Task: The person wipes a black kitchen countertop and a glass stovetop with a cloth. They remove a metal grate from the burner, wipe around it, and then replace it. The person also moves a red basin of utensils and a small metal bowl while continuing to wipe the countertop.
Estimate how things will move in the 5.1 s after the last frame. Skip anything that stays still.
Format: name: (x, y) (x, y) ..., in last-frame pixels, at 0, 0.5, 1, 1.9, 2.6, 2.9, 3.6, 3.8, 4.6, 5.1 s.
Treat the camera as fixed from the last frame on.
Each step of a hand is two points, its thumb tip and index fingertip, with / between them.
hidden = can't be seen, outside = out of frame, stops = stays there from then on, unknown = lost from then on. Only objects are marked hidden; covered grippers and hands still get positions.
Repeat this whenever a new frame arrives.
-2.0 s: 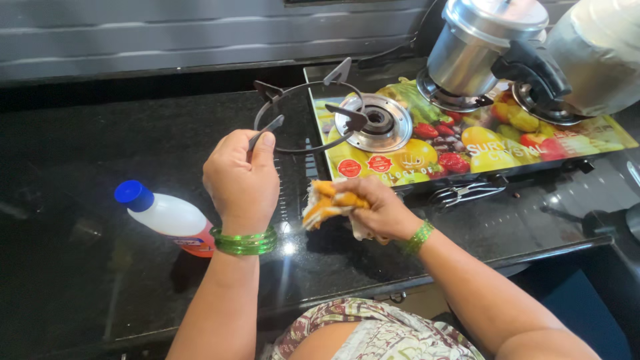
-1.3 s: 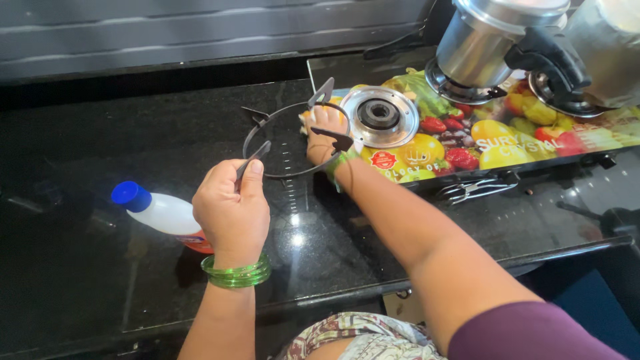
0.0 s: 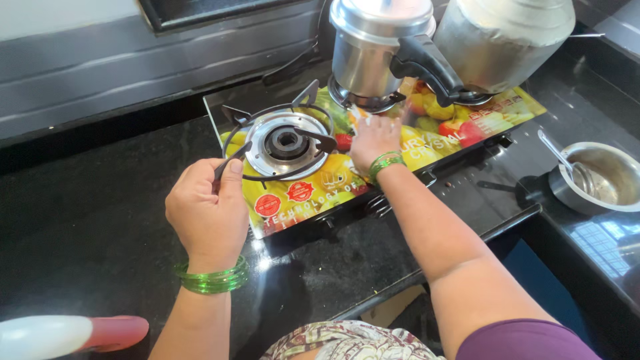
black metal burner grate: (277, 140) (294, 125) (287, 128) (311, 138) (310, 143) (294, 140) stops
orange and white cloth: (362, 120) (420, 97) (470, 133) (451, 152) (453, 149) (453, 148) (283, 158) (209, 147) (214, 177) (250, 235)
left hand: (236, 161)/(232, 168) (253, 145)/(247, 151) (250, 148)/(243, 153) (294, 151)/(290, 157) (282, 160)/(280, 161) (287, 163)/(278, 159) (242, 324)/(232, 310) (202, 352)/(191, 341) (180, 329)/(177, 325) (235, 255)/(232, 237)
right hand: (355, 142)/(364, 123) (414, 117)/(428, 113) (469, 129)/(498, 121) (441, 154)/(464, 142) (444, 152)/(467, 137) (446, 149)/(470, 136) (273, 136)/(275, 124) (203, 117)/(214, 110) (191, 177)/(227, 156) (232, 302)/(223, 254)

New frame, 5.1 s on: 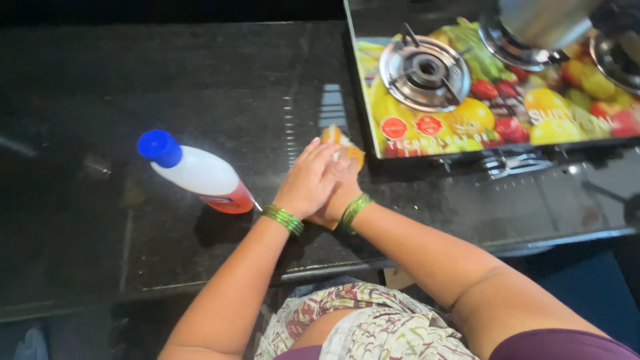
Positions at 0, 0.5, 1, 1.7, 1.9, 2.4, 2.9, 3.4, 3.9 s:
orange and white cloth: (342, 152) (349, 185) (414, 176) (416, 172) (413, 174) (408, 173) (433, 182) (479, 176) (391, 41)
steel wire tongs: (518, 164) (518, 164) (537, 161) (517, 194) (516, 196) (518, 190) (541, 187) (403, 200) (328, 208)
left hand: (339, 164)/(336, 146) (351, 214)/(345, 187) (501, 182)/(501, 181) (494, 177)/(502, 169) (497, 178)/(497, 176) (542, 181)/(511, 179) (558, 182)/(545, 170) (423, 178)/(406, 166) (334, 185)/(318, 178)
right hand: (307, 207)/(310, 162) (344, 254)/(350, 206) (419, 239)/(417, 209) (419, 215)/(414, 186) (410, 222)/(402, 195) (393, 203)/(396, 174) (415, 217)/(417, 183) (484, 190)/(488, 155) (328, 52)/(329, 38)

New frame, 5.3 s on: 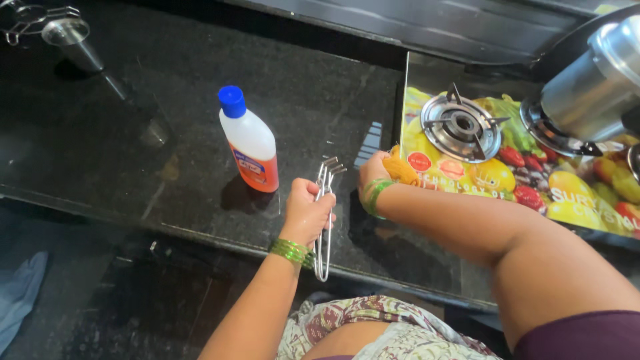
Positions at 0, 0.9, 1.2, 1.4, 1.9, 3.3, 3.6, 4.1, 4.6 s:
orange and white cloth: (398, 168) (423, 207) (448, 223) (422, 216) (451, 233) (444, 236) (412, 213) (411, 208) (432, 219)
left hand: (333, 196)/(316, 189) (332, 206)/(320, 203) (334, 207)/(322, 204) (335, 208)/(323, 205) (333, 209)/(321, 205) stops
right hand: (373, 198)/(375, 187) (397, 224)/(385, 202) (408, 233)/(408, 217) (392, 237)/(390, 224) (409, 244)/(412, 233) (400, 239)/(402, 223) (381, 228)/(382, 212) (380, 227)/(375, 201) (407, 233)/(404, 207)

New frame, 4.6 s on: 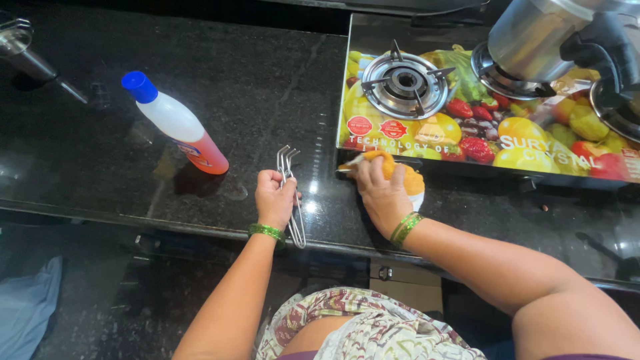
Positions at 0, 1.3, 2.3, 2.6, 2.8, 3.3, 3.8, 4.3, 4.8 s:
orange and white cloth: (392, 175) (388, 186) (409, 181) (423, 175) (418, 178) (401, 175) (398, 155) (363, 174) (380, 169)
right hand: (370, 192)/(364, 168) (380, 205)/(369, 185) (412, 202)/(413, 174) (425, 189)/(426, 163) (423, 184)/(422, 161) (402, 166)/(397, 157) (365, 170)/(365, 161) (349, 192)/(346, 183) (352, 187)/(343, 159)

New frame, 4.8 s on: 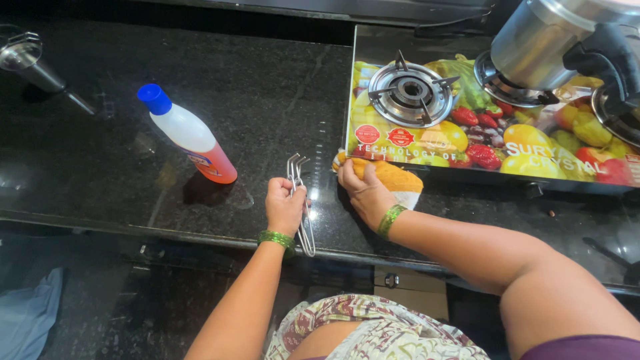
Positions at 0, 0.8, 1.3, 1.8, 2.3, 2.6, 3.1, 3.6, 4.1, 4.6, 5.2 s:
orange and white cloth: (386, 178) (417, 175) (443, 179) (483, 187) (553, 199) (587, 193) (531, 208) (580, 213) (428, 190) (322, 194) (410, 206)
steel wire tongs: (301, 204) (301, 203) (302, 202) (297, 201) (298, 199) (309, 197) (313, 196) (313, 193) (318, 159) (296, 177) (340, 167)
left hand: (303, 186)/(293, 185) (303, 187)/(293, 186) (305, 185)/(294, 183) (301, 185)/(289, 183) (301, 185)/(289, 182) (311, 183)/(300, 179) (316, 183)/(306, 179) (317, 179)/(306, 173) (321, 138)/(311, 139) (302, 151)/(289, 152) (348, 144)/(337, 143)
right hand: (358, 196)/(349, 168) (409, 196)/(399, 182) (434, 199)/(426, 181) (453, 200)/(450, 192) (512, 195)/(513, 190) (556, 192)/(555, 183) (563, 194)/(564, 187) (600, 200)/(613, 187) (434, 182)/(430, 162) (287, 224)/(283, 199) (403, 231)/(393, 207)

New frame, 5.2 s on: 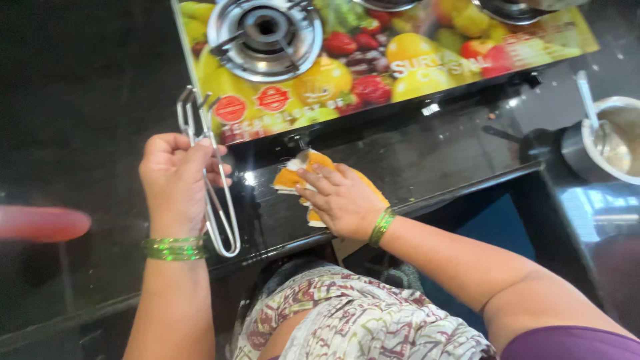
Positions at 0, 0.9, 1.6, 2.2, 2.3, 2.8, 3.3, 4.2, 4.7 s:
orange and white cloth: (318, 180) (493, 122) (379, 156) (287, 179) (311, 173) (429, 156) (520, 136) (555, 117) (550, 125)
steel wire tongs: (207, 172) (246, 146) (210, 192) (187, 203) (192, 196) (257, 169) (282, 157) (218, 193) (202, 178)
left hand: (206, 139)/(191, 141) (242, 114)/(229, 116) (205, 158)/(192, 162) (182, 172)/(173, 173) (188, 166)/(181, 167) (262, 132)/(253, 133) (289, 121)/(280, 119) (218, 162)/(208, 160) (209, 163)/(189, 153)
right hand: (317, 212)/(299, 187) (487, 144)/(482, 122) (388, 188)/(382, 179) (283, 212)/(272, 184) (299, 204)/(291, 176) (407, 176)/(411, 150) (494, 149)/(502, 128) (528, 126)/(541, 109) (493, 152)/(505, 139)

